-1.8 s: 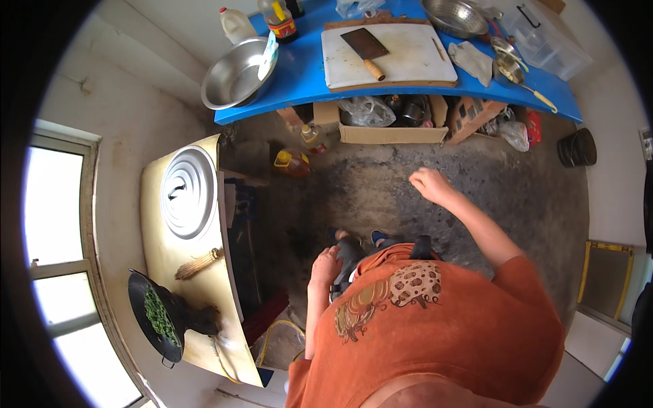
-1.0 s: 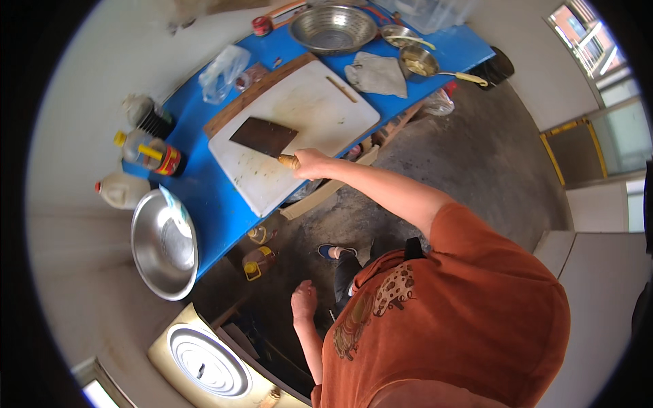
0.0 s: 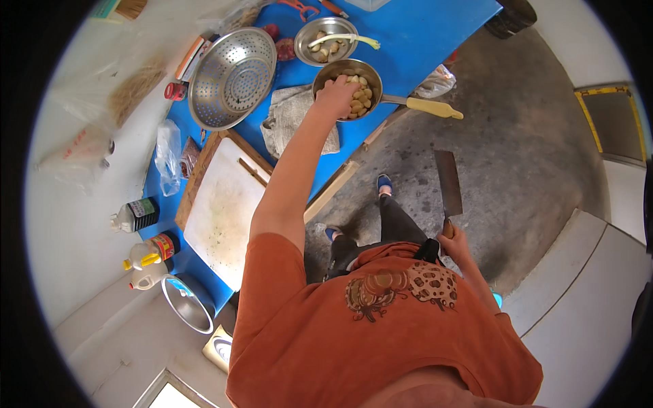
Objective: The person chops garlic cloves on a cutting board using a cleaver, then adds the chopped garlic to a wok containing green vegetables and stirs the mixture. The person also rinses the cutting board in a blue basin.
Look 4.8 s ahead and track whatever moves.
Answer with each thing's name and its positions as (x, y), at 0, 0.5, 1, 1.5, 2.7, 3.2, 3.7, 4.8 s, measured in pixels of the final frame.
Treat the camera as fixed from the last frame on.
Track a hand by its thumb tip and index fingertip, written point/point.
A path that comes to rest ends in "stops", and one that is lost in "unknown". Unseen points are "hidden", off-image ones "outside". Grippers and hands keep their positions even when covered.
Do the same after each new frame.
cleaver with wooden handle: (449, 191) (450, 189) (439, 202) (401, 197) (428, 191) (449, 187) stops
handful of peeled garlic cloves: hidden (352, 88) (251, 169) (243, 216) (235, 221) stops
left hand: (345, 106)/(358, 89) (358, 94)/(356, 82) (260, 169)/(252, 160) (255, 216)/(237, 205) (307, 129)/(311, 122) (337, 92)/(341, 86) (333, 83)/(338, 76) (358, 112)/(360, 105)
right hand: (438, 235)/(441, 234) (440, 227)/(443, 230) (435, 229)/(437, 232) (416, 232)/(423, 228) (432, 236)/(436, 229) (445, 229)/(448, 229) stops

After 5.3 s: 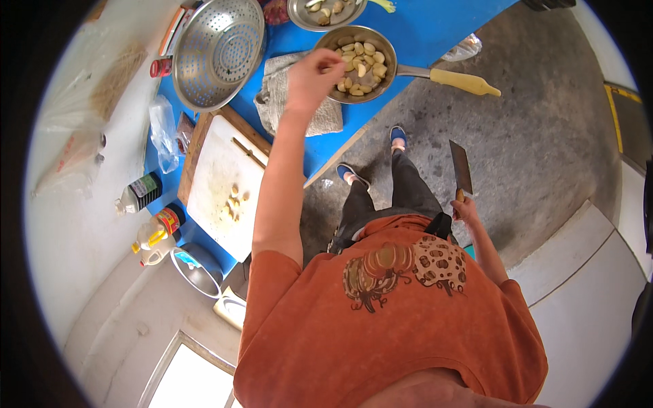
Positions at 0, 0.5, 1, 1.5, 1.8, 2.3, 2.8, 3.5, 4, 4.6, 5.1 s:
cleaver with wooden handle: (461, 171) (451, 166) (442, 166) (440, 183) (439, 184) (429, 185) (434, 192) (431, 193) (430, 197) (429, 191) (434, 191)
handful of peeled garlic cloves: (235, 203) (235, 203) (235, 203) (235, 203) (235, 203) (235, 203) (235, 203) (245, 192) (239, 202) (241, 195) (237, 200)
left hand: (343, 66)/(340, 62) (269, 199)/(269, 194) (255, 209)/(251, 207) (239, 195)/(236, 192) (251, 232)/(248, 229) (278, 256)/(279, 243) (234, 197)/(230, 189) (246, 184)/(241, 181) (250, 193)/(247, 190) (231, 185)/(230, 183) (261, 198)/(258, 196)
right hand: (451, 201)/(454, 204) (449, 191)/(454, 195) (448, 200)/(451, 200) (445, 215)/(447, 215) (443, 219)/(444, 219) (439, 222)/(439, 222) (437, 221)/(436, 221) (436, 223)/(434, 223) (435, 223)/(433, 223) (436, 220)/(432, 220) (437, 216)/(432, 216)

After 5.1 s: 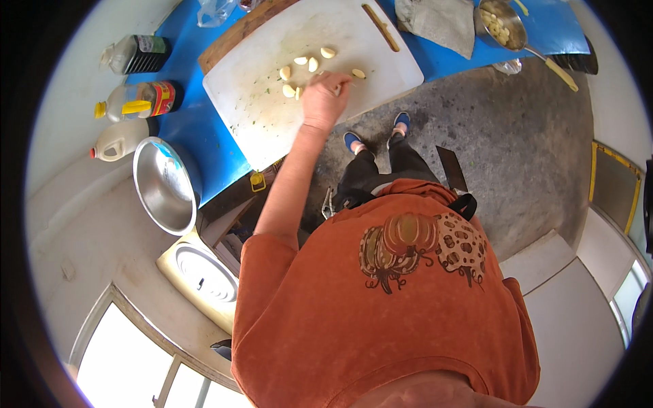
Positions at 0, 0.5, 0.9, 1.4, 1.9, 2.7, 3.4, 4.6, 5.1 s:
cleaver with wooden handle: (452, 170) (449, 169) (460, 153) (452, 103) (403, 75) (388, 72) (370, 90) (353, 95) (378, 69)
handful of peeled garlic cloves: (311, 71) (311, 71) (311, 71) (311, 76) (283, 87) (274, 89) stops
left hand: (346, 84)/(344, 79) (360, 83)/(358, 82) (308, 198)/(305, 199) (343, 68)/(342, 53) (292, 92)/(288, 79) (353, 91)/(351, 84) (328, 121)/(320, 108) (292, 123)/(288, 113) (315, 90)/(310, 80)
right hand: (450, 195)/(444, 195) (449, 195)/(444, 194) (452, 191)/(452, 189) (448, 165)/(454, 163) (414, 142)/(428, 136) (417, 130)/(418, 145) (405, 139)/(413, 147) (389, 139)/(399, 130) (416, 122)/(417, 141)

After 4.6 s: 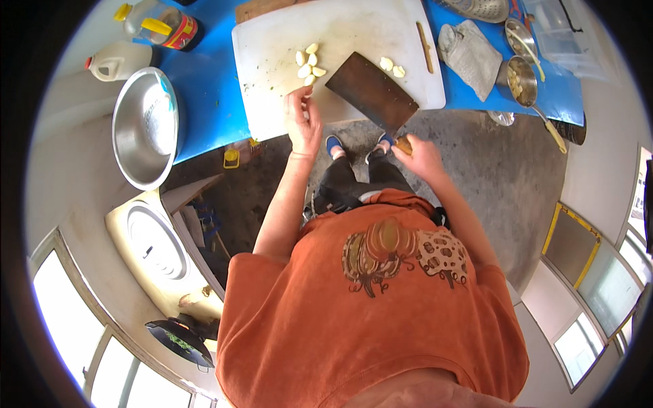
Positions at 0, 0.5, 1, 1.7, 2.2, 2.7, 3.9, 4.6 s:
cleaver with wooden handle: (373, 96) (416, 81) (409, 78) (373, 108) (400, 87) (398, 103) (400, 86) (397, 80)
left hand: (311, 100)/(311, 89) (346, 78)/(346, 66) (368, 78)/(369, 72) (312, 101)/(309, 89) (375, 83)/(376, 69) (331, 102)/(335, 93) (326, 100)/(331, 85) (355, 81)/(354, 68)
right hand: (394, 147)/(405, 142) (434, 137)/(428, 155) (433, 130)/(428, 149) (395, 159)/(407, 152) (419, 148)/(416, 162) (411, 169)/(416, 165) (408, 163)/(416, 159) (417, 147)/(416, 159)

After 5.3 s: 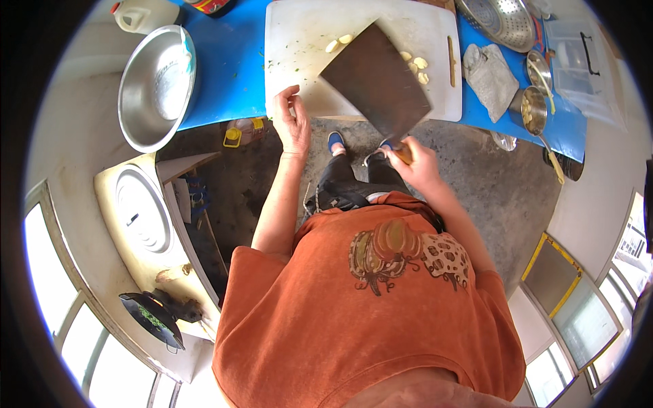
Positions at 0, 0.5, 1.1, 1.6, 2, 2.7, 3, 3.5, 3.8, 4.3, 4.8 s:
cleaver with wooden handle: (377, 85) (409, 79) (410, 101) (354, 96) (396, 75) (385, 96) (349, 92) (438, 85) (384, 75) (381, 85) (382, 67)
handful of peeled garlic cloves: (417, 67) (417, 67) (417, 67) (417, 67) (417, 67) (417, 67) (417, 67) (417, 67) (366, 64) stops
left hand: (298, 97)/(298, 89) (365, 88)/(366, 76) (336, 80)/(336, 75) (283, 96)/(282, 87) (359, 86)/(358, 72) (327, 87)/(327, 75) (288, 100)/(288, 91) (347, 93)/(343, 73) (355, 76)/(354, 57) (336, 77)/(347, 52) (341, 73)/(343, 67)
right hand: (389, 154)/(401, 148) (421, 144)/(418, 157) (417, 166)/(417, 171) (376, 149)/(389, 143) (414, 139)/(413, 155) (402, 165)/(407, 163) (374, 145)/(387, 138) (430, 136)/(430, 149) (394, 125)/(392, 140) (420, 138)/(426, 140) (423, 80)/(433, 76)

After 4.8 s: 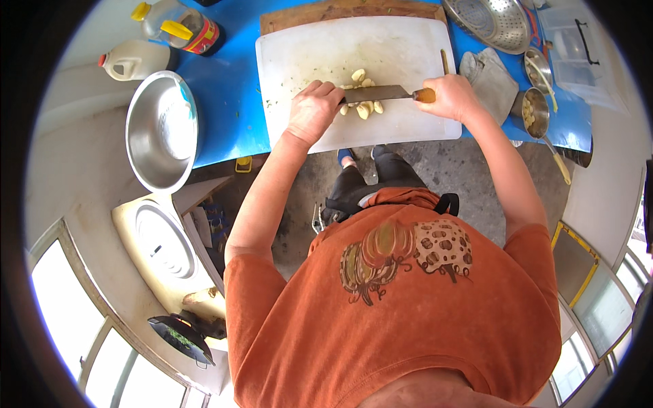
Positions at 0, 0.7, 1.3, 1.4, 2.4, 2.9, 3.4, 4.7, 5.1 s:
cleaver with wooden handle: (377, 94) (372, 77) (371, 81) (375, 96) (378, 86) (385, 92) (376, 119) (383, 123) (385, 111)
left hand: (339, 105)/(339, 99) (340, 90)/(333, 89) (337, 92)/(329, 91) (339, 105)/(332, 102) (343, 101)/(339, 97) (350, 104)/(346, 99) (337, 127)/(337, 120) (344, 133)/(346, 125) (351, 124)/(347, 122)
right hand: (420, 103)/(429, 96) (415, 73)/(423, 66) (416, 82)/(427, 74) (420, 97)/(431, 89) (424, 89)/(429, 79) (427, 99)/(437, 94) (421, 124)/(434, 118) (429, 127)/(441, 122) (432, 114)/(439, 106)

